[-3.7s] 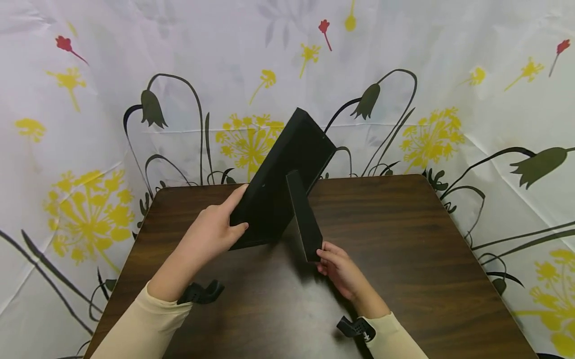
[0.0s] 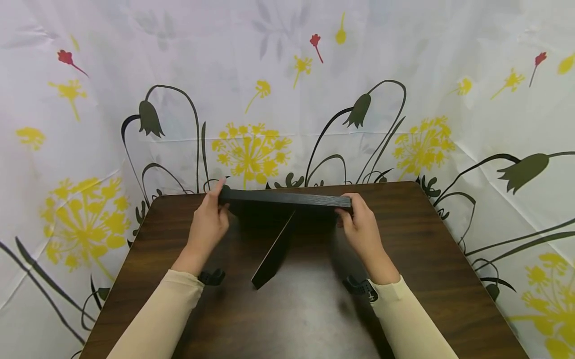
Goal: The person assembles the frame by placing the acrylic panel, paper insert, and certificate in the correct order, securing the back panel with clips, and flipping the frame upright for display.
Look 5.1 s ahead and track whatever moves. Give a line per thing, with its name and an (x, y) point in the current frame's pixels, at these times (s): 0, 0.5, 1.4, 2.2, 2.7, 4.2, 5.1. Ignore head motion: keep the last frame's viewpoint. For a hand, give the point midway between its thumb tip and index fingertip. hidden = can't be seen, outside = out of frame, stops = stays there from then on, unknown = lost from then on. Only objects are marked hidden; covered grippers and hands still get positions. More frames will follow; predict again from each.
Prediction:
black picture frame with certificate: (286, 204) (283, 208) (275, 213) (272, 219) (277, 233) (270, 260) (273, 240)
left hand: (215, 191) (218, 187) (226, 171) (229, 176) (241, 179) (256, 192) (213, 276)
right hand: (325, 203) (319, 214) (301, 233) (303, 251) (295, 257) (280, 215) (301, 206)

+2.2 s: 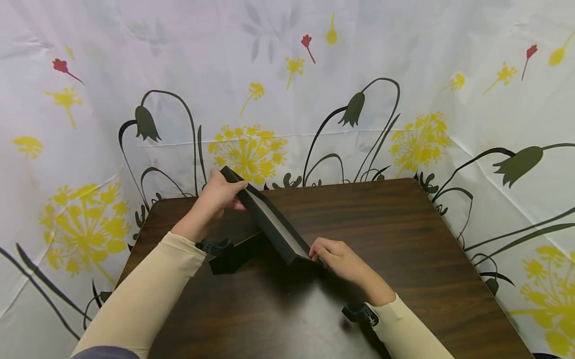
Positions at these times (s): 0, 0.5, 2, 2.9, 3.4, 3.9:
black picture frame with certificate: (269, 219) (274, 233) (268, 260) (271, 241) (279, 217) (279, 210)
left hand: (225, 178) (237, 180) (252, 193) (212, 277) (227, 263) (219, 246)
right hand: (300, 250) (293, 257) (278, 215) (299, 206) (316, 210) (317, 216)

